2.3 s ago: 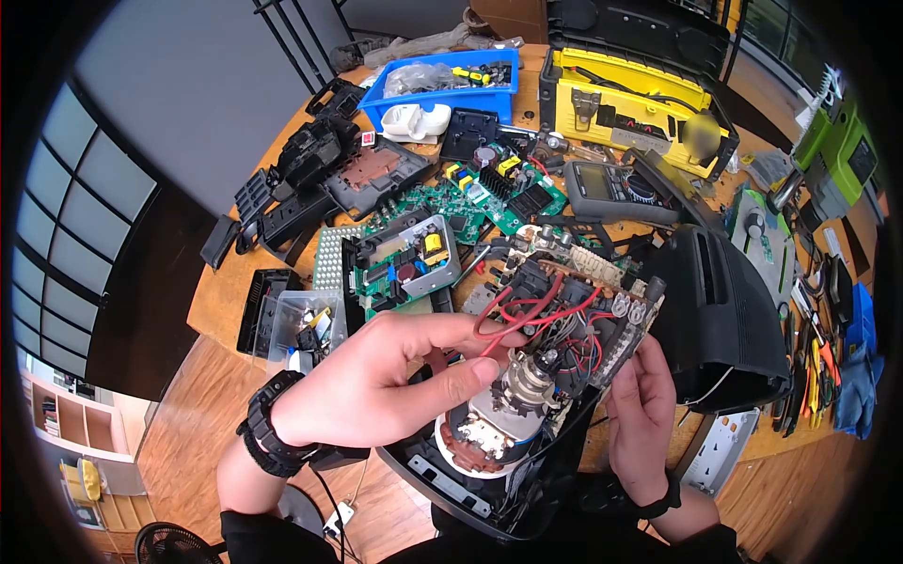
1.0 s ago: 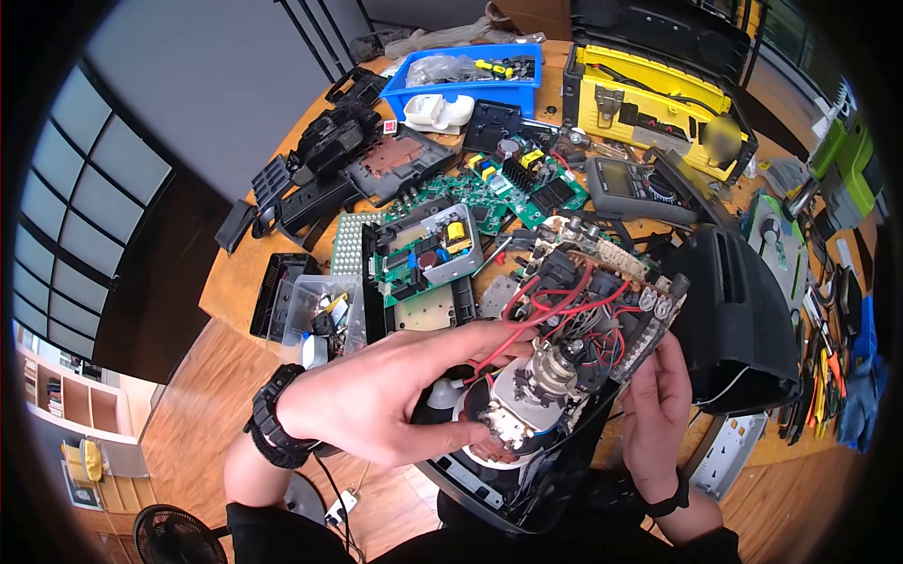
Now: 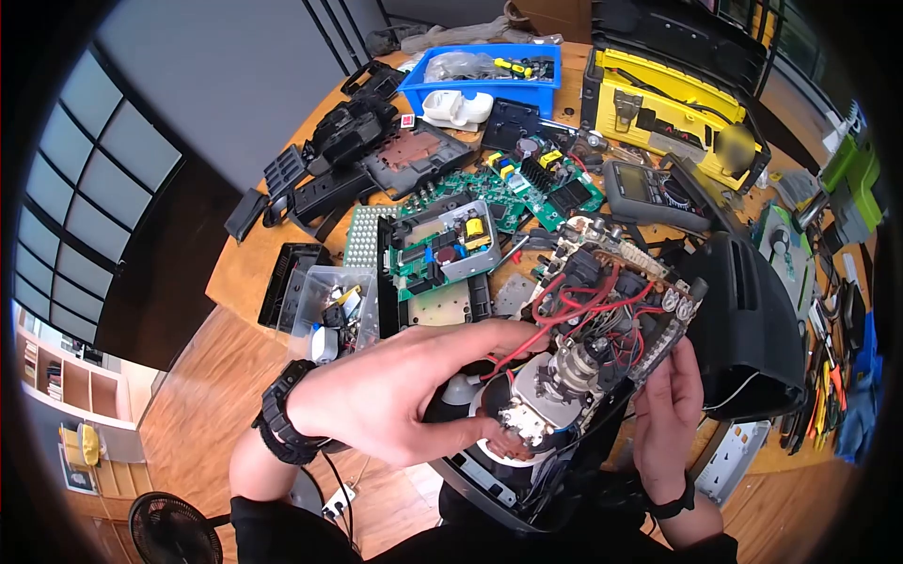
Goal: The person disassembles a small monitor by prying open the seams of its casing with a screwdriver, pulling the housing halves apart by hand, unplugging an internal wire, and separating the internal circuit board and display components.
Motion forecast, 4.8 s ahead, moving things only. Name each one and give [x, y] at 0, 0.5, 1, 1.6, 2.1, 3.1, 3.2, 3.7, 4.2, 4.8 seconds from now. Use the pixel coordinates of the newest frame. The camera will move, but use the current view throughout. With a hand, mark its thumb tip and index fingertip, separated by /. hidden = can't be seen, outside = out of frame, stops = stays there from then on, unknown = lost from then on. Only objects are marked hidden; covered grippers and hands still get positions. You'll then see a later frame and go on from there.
small green circuit board with red wires: [635, 268] [634, 268] [635, 269] [637, 270] [633, 267] [610, 272] [611, 272] [611, 276] [611, 287] [607, 290]
left hand: [491, 430]/[541, 338] [492, 413]/[540, 331] [494, 409]/[539, 329] [501, 426]/[539, 332] [506, 438]/[540, 341] [496, 438]/[520, 343] [495, 439]/[520, 344] [492, 440]/[517, 341] [491, 444]/[515, 353] [492, 460]/[521, 354]

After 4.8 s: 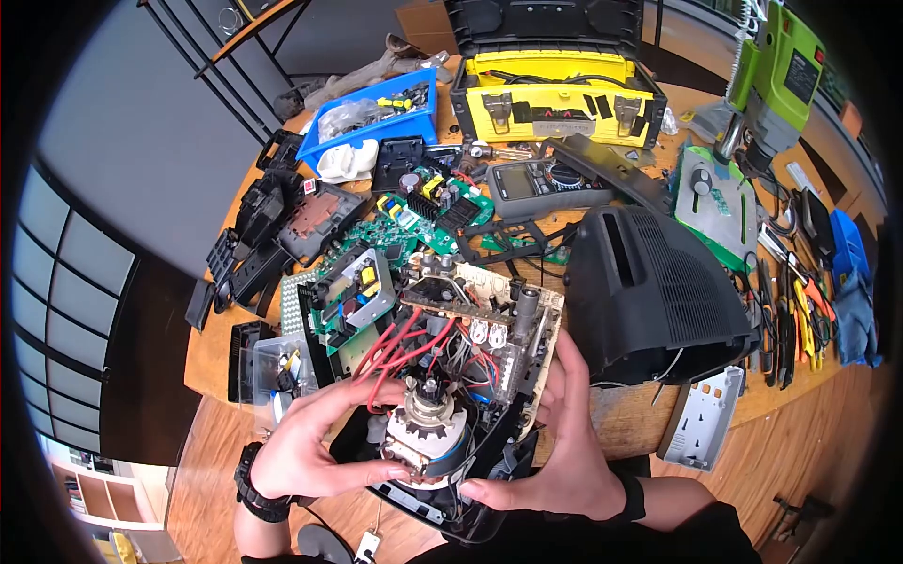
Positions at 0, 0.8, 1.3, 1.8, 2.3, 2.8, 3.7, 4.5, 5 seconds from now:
opened small CRT monitor assembly: [451, 399] [448, 399] [448, 396] [443, 413] [442, 416] [442, 411] [438, 401] stops
small green circuit board with red wires: [456, 310] [455, 312] [459, 310] [439, 331] [435, 378] [446, 361] [461, 338] [456, 362] [460, 350]
left hand: [400, 480]/[393, 386] [400, 481]/[392, 394] [401, 477]/[390, 381] [406, 482]/[415, 325] [408, 488]/[401, 384] [407, 482]/[407, 363] [407, 474]/[376, 318] [427, 491]/[371, 410] [418, 508]/[342, 416]

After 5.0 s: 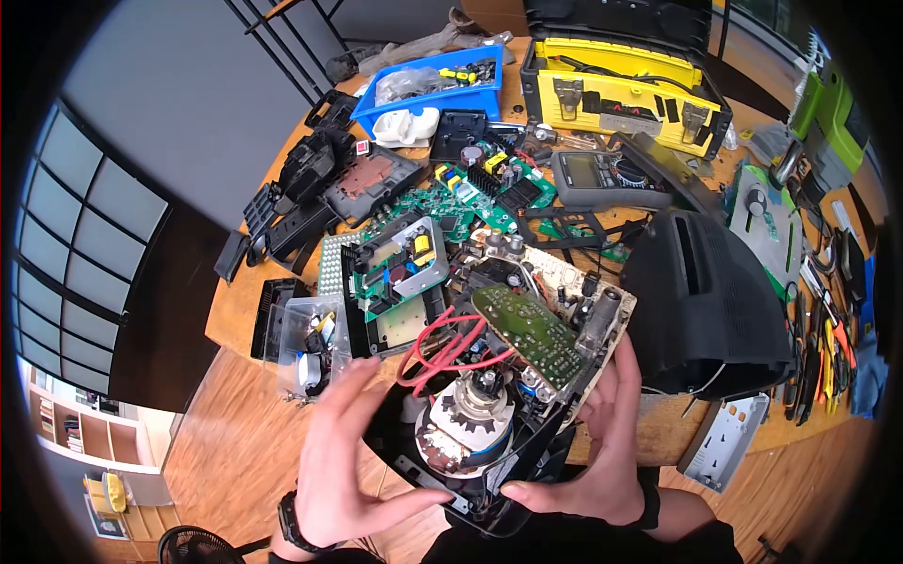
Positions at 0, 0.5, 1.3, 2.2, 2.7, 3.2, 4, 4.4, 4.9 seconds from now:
opened small CRT monitor assembly: [497, 388] [496, 383] [516, 385] [538, 417] [546, 430] [559, 440] [561, 424] [556, 410] [553, 378]
small green circuit board with red wires: [526, 334] [555, 312] [587, 356] [705, 433] [701, 470] [709, 463] [720, 453] [730, 412] [725, 363]
left hand: [448, 495]/[385, 390] [420, 498]/[376, 422] [420, 474]/[399, 429] [439, 492]/[379, 422] [436, 495]/[379, 426] [443, 500]/[379, 432] [446, 492]/[378, 418] [446, 491]/[378, 413] [431, 478]/[378, 403]
right hand: [507, 489]/[608, 320] [517, 477]/[617, 314] [522, 511]/[644, 339] [542, 515]/[604, 448] [539, 505]/[581, 464] [539, 502]/[566, 483] [534, 513]/[544, 515] [537, 512]/[540, 521] [547, 517]/[544, 529]

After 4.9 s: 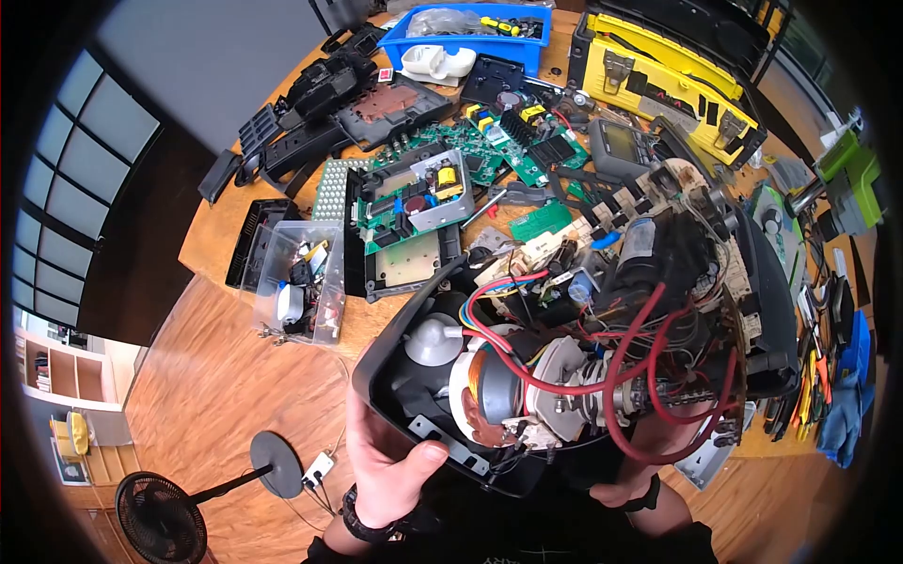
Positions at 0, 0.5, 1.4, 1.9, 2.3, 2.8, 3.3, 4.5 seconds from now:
opened small CRT monitor assembly: [564, 345] [560, 341] [558, 353] [562, 360] [568, 373] [568, 377] [552, 371] [568, 327]
small green circuit board with red wires: [736, 360] [714, 358] [714, 381] [717, 388] [724, 410] [726, 410] [693, 406] [634, 306]
left hand: [446, 446]/[379, 348] [438, 439]/[377, 349] [444, 443]/[377, 350] [457, 455]/[378, 359] [463, 461]/[379, 356] [463, 471]/[377, 354] [452, 442]/[391, 353] [427, 359]/[425, 313]
right hand: [523, 492]/[526, 505] [529, 485]/[526, 500] [551, 433]/[521, 470] [574, 392]/[509, 428] [594, 382]/[517, 395] [611, 399]/[557, 354] [596, 461]/[623, 348] [628, 400]/[640, 344]

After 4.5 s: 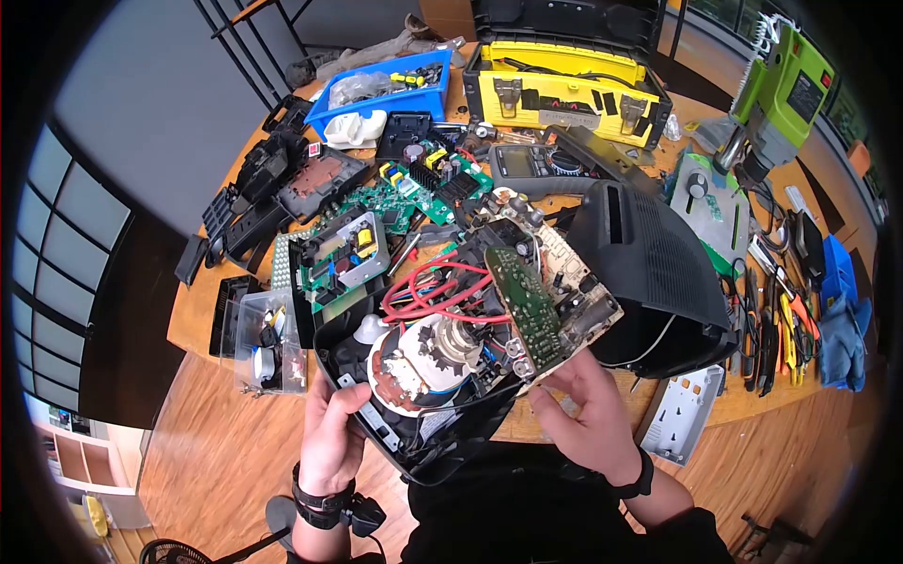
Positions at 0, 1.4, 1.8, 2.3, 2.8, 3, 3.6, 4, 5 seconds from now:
opened small CRT monitor assembly: [466, 338] [472, 357] [495, 369] [504, 385] [502, 390] [506, 395] [507, 403] [498, 406] [462, 336]
small green circuit board with red wires: [525, 307] [609, 326] [653, 383] hidden hidden hidden hidden hidden [609, 313]
left hand: [357, 384]/[356, 349] [369, 415]/[339, 353] [387, 434]/[328, 348] [403, 449]/[327, 353] [402, 447]/[326, 353] [407, 455]/[329, 359] [415, 470]/[333, 378] [406, 461]/[321, 382] [359, 388]/[320, 333]
right hand: [538, 392]/[537, 339] [554, 405]/[551, 374] [572, 407]/[571, 396] [563, 395]/[565, 373] [565, 404]/[570, 373] [565, 404]/[572, 370] [561, 396]/[571, 362] [556, 400]/[570, 367] [529, 387]/[586, 336]

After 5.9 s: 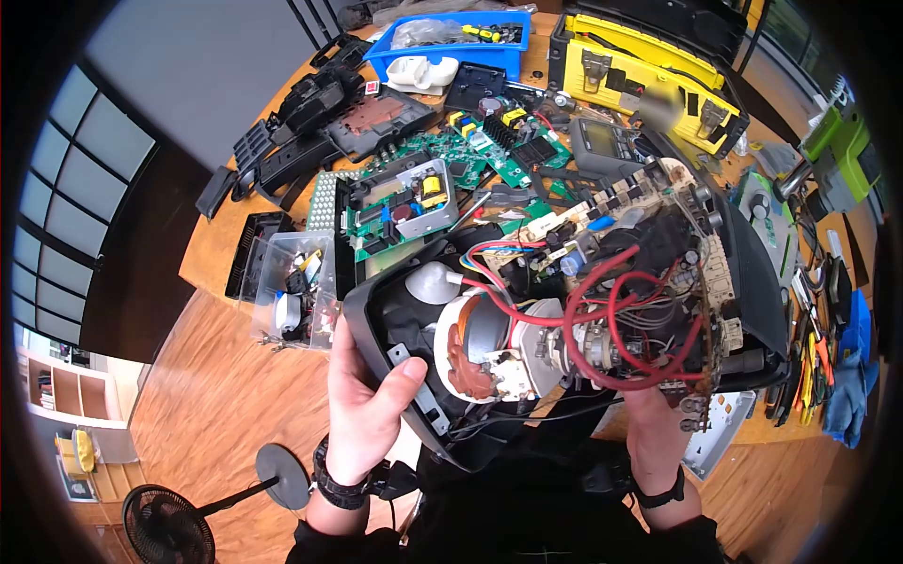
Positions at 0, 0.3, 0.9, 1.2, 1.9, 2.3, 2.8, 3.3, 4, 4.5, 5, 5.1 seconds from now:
opened small CRT monitor assembly: [543, 317] [537, 321] [552, 338] [562, 345] [560, 320] [554, 326] [548, 327] [556, 322] [549, 334] [527, 329] [520, 331] [520, 333]
small green circuit board with red wires: [708, 331] [715, 333] [703, 398] [710, 411] [694, 346] [721, 344] [726, 348] [710, 351] [619, 397] [608, 382] [672, 381] [671, 385]
left hand: [419, 360]/[381, 290] [418, 365]/[373, 291] [426, 395]/[369, 311] [436, 408]/[372, 321] [427, 387]/[365, 316] [435, 398]/[364, 317] [433, 393]/[362, 316] [428, 392]/[360, 312] [393, 381]/[351, 310] [402, 391]/[357, 312] [398, 388]/[353, 315] [394, 388]/[349, 319]
right hand: [617, 388]/[660, 339] [631, 386]/[653, 325] [634, 403]/[653, 358] [642, 444]/[666, 396] [613, 398]/[651, 348] [622, 395]/[655, 345] [626, 402]/[646, 371] [612, 405]/[646, 356] [600, 447]/[647, 345] [622, 491]/[737, 389] [631, 461]/[789, 348] [632, 465]/[790, 350]

